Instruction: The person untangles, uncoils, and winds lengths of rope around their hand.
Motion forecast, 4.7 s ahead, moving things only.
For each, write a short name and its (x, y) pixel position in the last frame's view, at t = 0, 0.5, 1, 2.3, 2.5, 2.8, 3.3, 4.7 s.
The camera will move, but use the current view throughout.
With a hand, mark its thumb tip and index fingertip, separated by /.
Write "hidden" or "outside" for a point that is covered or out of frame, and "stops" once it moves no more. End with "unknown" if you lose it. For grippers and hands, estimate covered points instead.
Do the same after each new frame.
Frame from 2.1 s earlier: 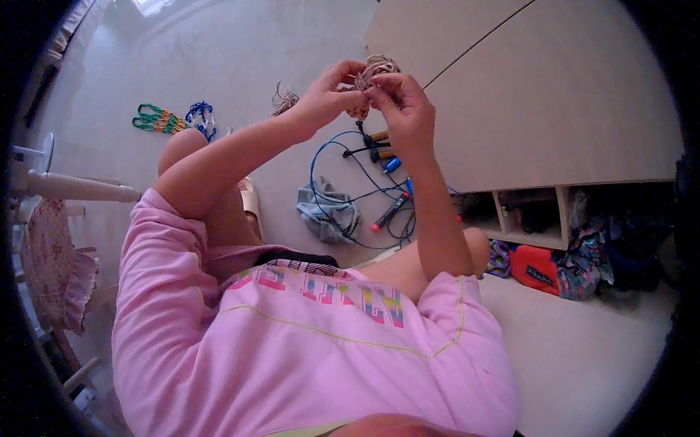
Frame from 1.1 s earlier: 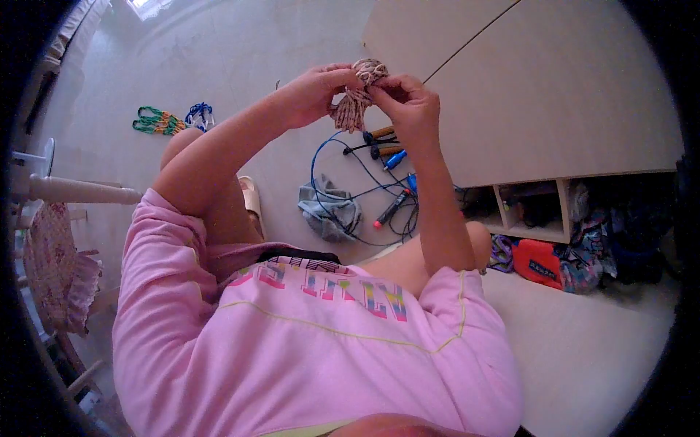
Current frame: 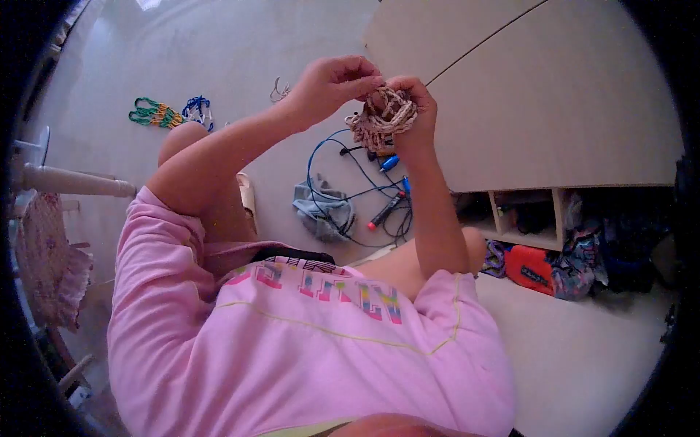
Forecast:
small beige rope bundle: (382, 118) (373, 126) (377, 130) (299, 160) (251, 135) stops
long beige rope: (280, 91) (280, 91) (280, 91) (280, 91) (280, 91) (286, 103) (323, 46) (483, 119)
left hand: (375, 79)/(378, 81) (364, 103)/(366, 94) (365, 101)/(371, 95) (254, 23)/(250, 17) (251, 28)/(247, 27) (250, 24)/(247, 23) (310, 49)/(314, 49) (314, 13)/(312, 9)
right hand: (383, 94)/(390, 90) (375, 102)/(377, 91) (379, 103)/(382, 101) (290, 166)/(296, 156) (271, 135)/(278, 115) (290, 114)/(290, 110) (356, 41)/(344, 34) (493, 101)/(486, 99)

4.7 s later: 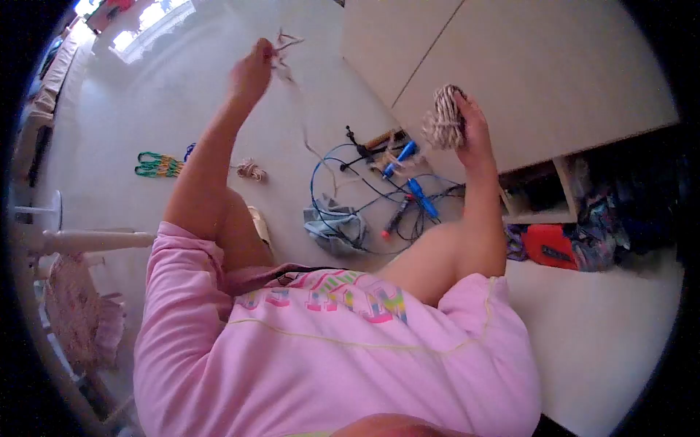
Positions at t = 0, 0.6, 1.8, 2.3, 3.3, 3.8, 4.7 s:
long beige rope: (444, 118) (424, 167) (422, 108) (528, 135) (380, 155) (382, 148) (374, 139)
left hand: (270, 56)/(268, 53) (249, 54)/(279, 58) (343, 105)/(338, 106) (175, 60)/(173, 60) (374, 138)/(394, 112) (295, 49)/(301, 65) (371, 124)/(374, 137)
right hand: (457, 94)/(451, 93) (418, 154)/(431, 145) (454, 99)/(444, 93) (537, 128)/(534, 132) (388, 115)/(374, 117) (390, 153)/(393, 126) (391, 113)/(386, 121)

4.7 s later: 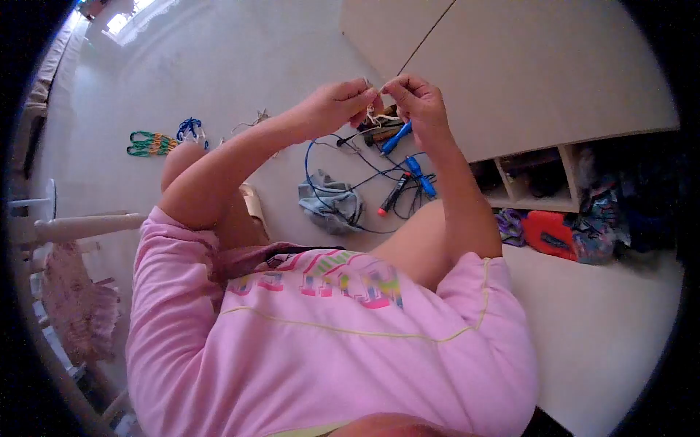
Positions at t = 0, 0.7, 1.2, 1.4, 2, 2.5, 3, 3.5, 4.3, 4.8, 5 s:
long beige rope: (374, 109) (337, 109) (337, 88) (326, 115) (356, 93) (345, 97) (325, 85) (344, 100) (339, 79) (350, 44) (316, 59)
left hand: (371, 93)/(374, 108) (332, 14)/(359, 22) (308, 23)/(328, 11) outside (310, 82)/(331, 101) (315, 88)/(304, 68) (323, 60)/(328, 75) (348, 70)/(349, 89) (306, 38)/(315, 51) (219, 24)/(224, 29) (145, 47)/(151, 47)
right hand: (393, 84)/(387, 92) (332, 128)/(332, 134) (333, 129)/(331, 130) (327, 146)/(323, 137) (369, 131)/(367, 127) (404, 111)/(411, 107) (365, 107)/(361, 93) (362, 97)/(362, 91) (409, 98)/(412, 112) (520, 96)/(512, 102) (534, 112)/(532, 117)

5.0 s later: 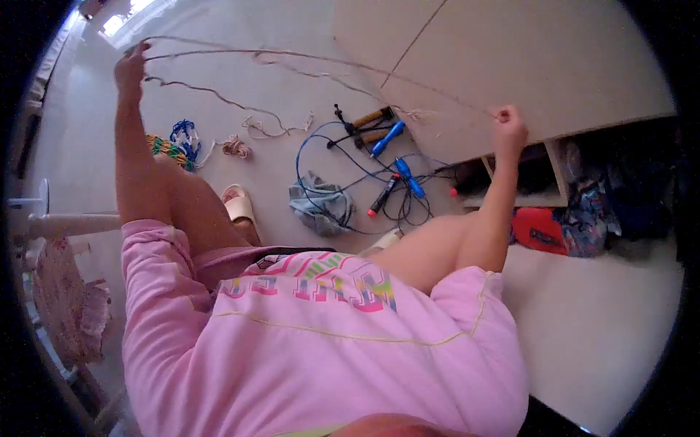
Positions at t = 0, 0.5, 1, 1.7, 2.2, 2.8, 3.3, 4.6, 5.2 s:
long beige rope: (306, 58) (279, 134) (336, 143) (390, 141) (405, 114) (266, 88) (354, 90) (283, 35) (318, 58)
left hand: (141, 46)/(146, 47) (108, 87)/(110, 89) (131, 76)/(133, 66) (382, 138)/(385, 119) (363, 119)/(360, 124) (264, 29)/(268, 37) (367, 65)/(360, 87) (274, 4)/(307, 19) (346, 78)/(333, 92)
right hand: (522, 108)/(520, 114) (586, 196)/(576, 196) (580, 195)/(558, 179) (496, 74)/(455, 76) (547, 109)/(524, 105) (477, 170)/(481, 156) (368, 117)/(364, 111) (333, 162)/(328, 155) (341, 128)/(337, 138)

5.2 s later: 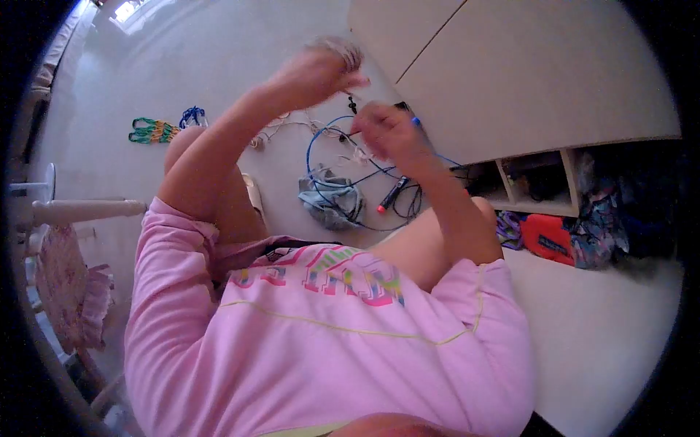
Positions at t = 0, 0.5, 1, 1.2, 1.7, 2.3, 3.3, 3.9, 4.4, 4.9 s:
long beige rope: (339, 50) (376, 114) (367, 83) (308, 68) (249, 2) (226, 37) (276, 13) (145, 23) (116, 46) (95, 91)
left hand: (368, 72)/(352, 86) (380, 120)/(354, 143) (328, 11)/(340, 56) outside (273, 17)/(260, 10) (225, 48)/(243, 47) (305, 23)/(296, 14) (174, 14)/(169, 13) (179, 23)/(178, 26) (159, 51)/(161, 53)
right hand: (359, 122)/(355, 132) (378, 103)/(374, 107) (355, 121)/(356, 120) (346, 127)/(345, 138) (438, 92)/(433, 110) (519, 94)/(523, 95) (396, 101)/(385, 128) (636, 215)/(633, 223) unknown

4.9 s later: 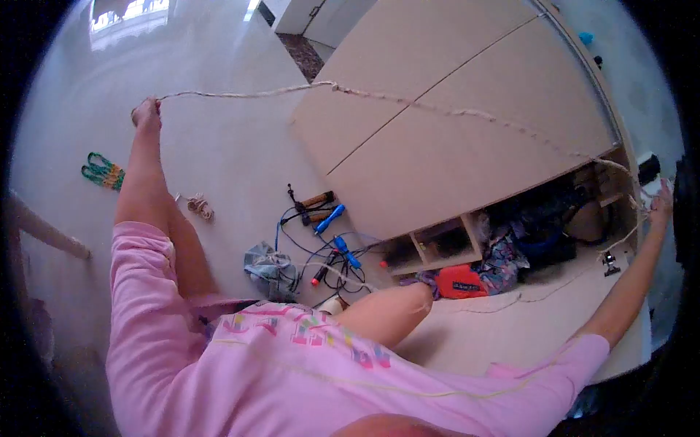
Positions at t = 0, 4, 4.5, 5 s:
long beige rope: (153, 104) (310, 140) (277, 146) hidden
left hand: (155, 92)/(155, 95) (291, 100)/(283, 108) (297, 101)/(288, 108) unknown
right hand: (659, 181)/(660, 173) (408, 230)/(407, 231) (286, 206)/(287, 193) unknown

